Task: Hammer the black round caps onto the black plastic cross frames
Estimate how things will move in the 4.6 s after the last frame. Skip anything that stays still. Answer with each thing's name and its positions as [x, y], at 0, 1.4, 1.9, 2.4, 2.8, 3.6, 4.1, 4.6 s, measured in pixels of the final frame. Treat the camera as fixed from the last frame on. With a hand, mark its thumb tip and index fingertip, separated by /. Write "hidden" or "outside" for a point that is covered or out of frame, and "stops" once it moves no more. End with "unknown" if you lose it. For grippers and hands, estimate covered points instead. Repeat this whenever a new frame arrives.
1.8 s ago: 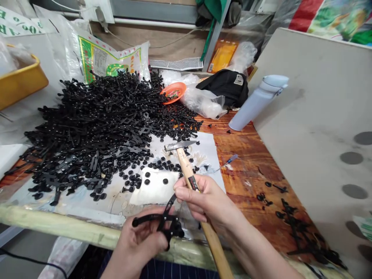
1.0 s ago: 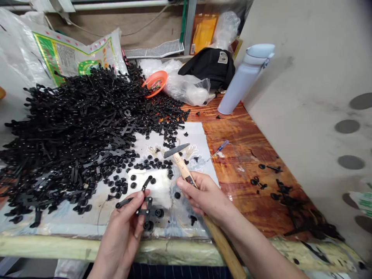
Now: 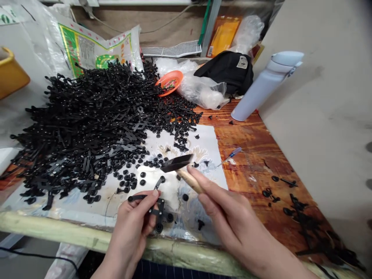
wooden-handled hammer: [196, 187] [185, 183] [185, 183] [185, 182] [188, 180] [184, 182] [185, 182] [189, 183]
right hand: [199, 200]/[186, 171] [191, 192]/[179, 174] [192, 192]/[179, 172] [196, 193]/[182, 173] [195, 190]/[182, 169] [193, 192]/[180, 173] [193, 192]/[180, 173] [195, 194]/[182, 172]

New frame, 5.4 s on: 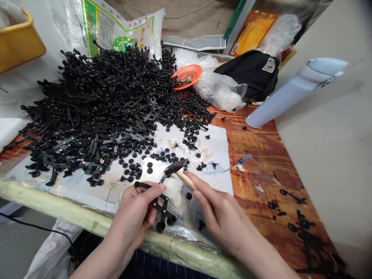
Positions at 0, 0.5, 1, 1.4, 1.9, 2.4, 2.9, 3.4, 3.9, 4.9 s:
wooden-handled hammer: [189, 183] [202, 176] [176, 170] [178, 167] [177, 166] [177, 167] [177, 166] [180, 167] [199, 177] [192, 179]
left hand: [167, 183]/[162, 195] [164, 182]/[158, 188] [165, 182]/[160, 188] [158, 183]/[160, 186] [159, 184]/[163, 185] [159, 183]/[164, 184] [157, 182]/[164, 184] [160, 182]/[164, 186] [165, 182]/[159, 191] [164, 181]/[157, 186]
right hand: [202, 193]/[189, 171] [208, 188]/[195, 165] [172, 180]/[167, 171] [172, 177]/[170, 172] [172, 177]/[169, 172] [172, 177]/[170, 172] [171, 177]/[170, 172] [173, 174]/[171, 169] [208, 188]/[195, 165] [200, 186]/[186, 168]

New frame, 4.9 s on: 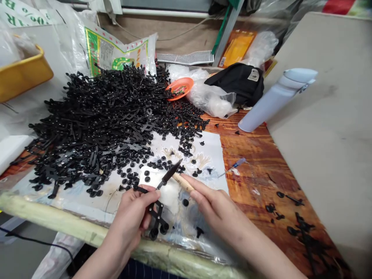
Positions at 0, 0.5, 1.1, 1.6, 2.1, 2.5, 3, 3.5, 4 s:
wooden-handled hammer: [186, 185] [197, 182] [207, 188] [180, 191] [177, 213] [160, 172] [161, 181] [189, 189] [195, 188]
black plastic cross frame: [155, 209] [152, 209] [147, 206] [156, 239] [131, 231] [118, 213] [122, 211] [137, 207] [137, 206]
black round cap: [147, 179] [147, 179] [147, 179] [147, 179] [147, 179] [147, 179] [145, 185] [155, 187] [155, 187]
left hand: [159, 189]/[154, 194] [160, 188]/[154, 192] [152, 187]/[148, 200] [174, 225]/[163, 243] [126, 264]/[142, 216] [128, 204]/[128, 215] [129, 199]/[126, 207] [139, 196]/[139, 203] [138, 196]/[134, 209]
right hand: [193, 192]/[180, 175] [197, 191]/[185, 168] [198, 175]/[187, 171] [161, 200]/[164, 199] [151, 197]/[160, 197] [151, 182]/[151, 179] [155, 193]/[157, 189] [184, 183]/[178, 191] [187, 183]/[185, 195]

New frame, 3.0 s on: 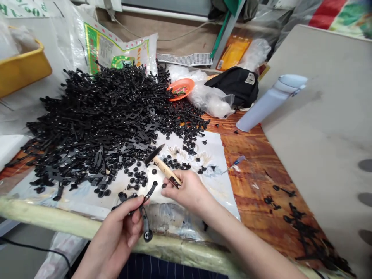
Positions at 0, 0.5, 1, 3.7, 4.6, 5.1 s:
wooden-handled hammer: [173, 178] [204, 185] [212, 184] [236, 189] stops
black plastic cross frame: [137, 209] [150, 204] [150, 203] hidden hidden hidden
black plastic cross frame: hidden hidden hidden hidden [177, 234] [152, 216]
black round cap: [155, 184] [165, 185] [165, 185] hidden hidden hidden
left hand: [141, 197]/[141, 205] [151, 194]/[153, 200] [149, 194]/[149, 206] unknown
right hand: [166, 191]/[168, 187] [195, 180]/[189, 187] [198, 180]/[196, 191] [154, 151]/[152, 148] [189, 239]/[182, 233] [183, 165]/[183, 161]

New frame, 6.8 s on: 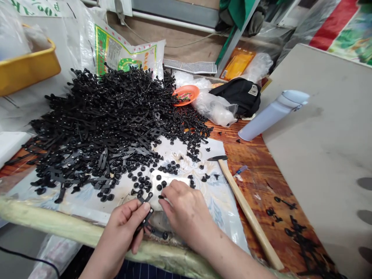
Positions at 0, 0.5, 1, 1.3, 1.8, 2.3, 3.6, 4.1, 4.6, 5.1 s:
wooden-handled hammer: [246, 209] [246, 209] [246, 209] [226, 167] [233, 170] [257, 179] [259, 196] [229, 205] [211, 201] [227, 195]
black plastic cross frame: [144, 219] [147, 218] [146, 218] [153, 225] [169, 218] [174, 214] [176, 216] [173, 218] [172, 219] [175, 225]
black round cap: [161, 198] [174, 197] [174, 196] [175, 195] [175, 195] [175, 195] [175, 195] [175, 195] [175, 195] [181, 203]
left hand: [152, 202]/[148, 224] [152, 203]/[146, 224] [154, 203]/[147, 225] [160, 208]/[153, 229] [176, 200]/[169, 217] [181, 199]/[174, 214] [185, 201]/[172, 218] [178, 200]/[168, 219] [177, 201]/[166, 218] [182, 210]/[169, 226]
right hand: [167, 198]/[167, 202] [174, 188]/[170, 187] [174, 188]/[173, 198] [218, 173]/[220, 169] [231, 176]/[231, 176] [235, 176]/[235, 189] [231, 200]/[227, 205] [222, 219]/[212, 190] [211, 211]/[197, 196] [198, 200]/[200, 199]

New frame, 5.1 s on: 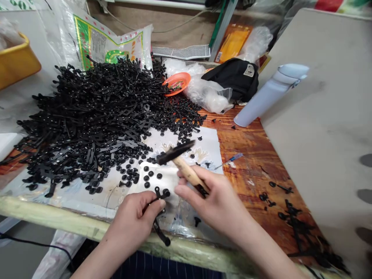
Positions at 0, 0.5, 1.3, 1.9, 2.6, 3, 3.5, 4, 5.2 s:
wooden-handled hammer: [195, 181] [186, 203] [181, 195] [182, 193] [179, 190] [180, 190] [169, 186] [157, 189] [192, 195]
black plastic cross frame: [157, 214] [147, 231] [129, 204] [131, 204] [130, 204] [130, 204] [128, 205] [126, 203] [160, 228]
black round cap: [166, 193] [160, 193] [151, 194] [151, 195] [151, 195] [151, 195] [151, 197] [148, 197] hidden
left hand: [164, 199]/[150, 215] [147, 246]/[151, 220] [143, 186]/[133, 198] [145, 188]/[134, 199] [141, 188]/[132, 197] [143, 189]/[134, 199] [145, 187]/[134, 201] [144, 186]/[134, 199] [161, 210]/[162, 219]
right hand: [177, 188]/[180, 188] [158, 206]/[163, 206] [184, 201]/[182, 207] [186, 200]/[183, 207] [184, 198]/[180, 200] [183, 199]/[179, 199] [179, 199]/[164, 174] [174, 198]/[160, 175] [166, 187]/[171, 188]

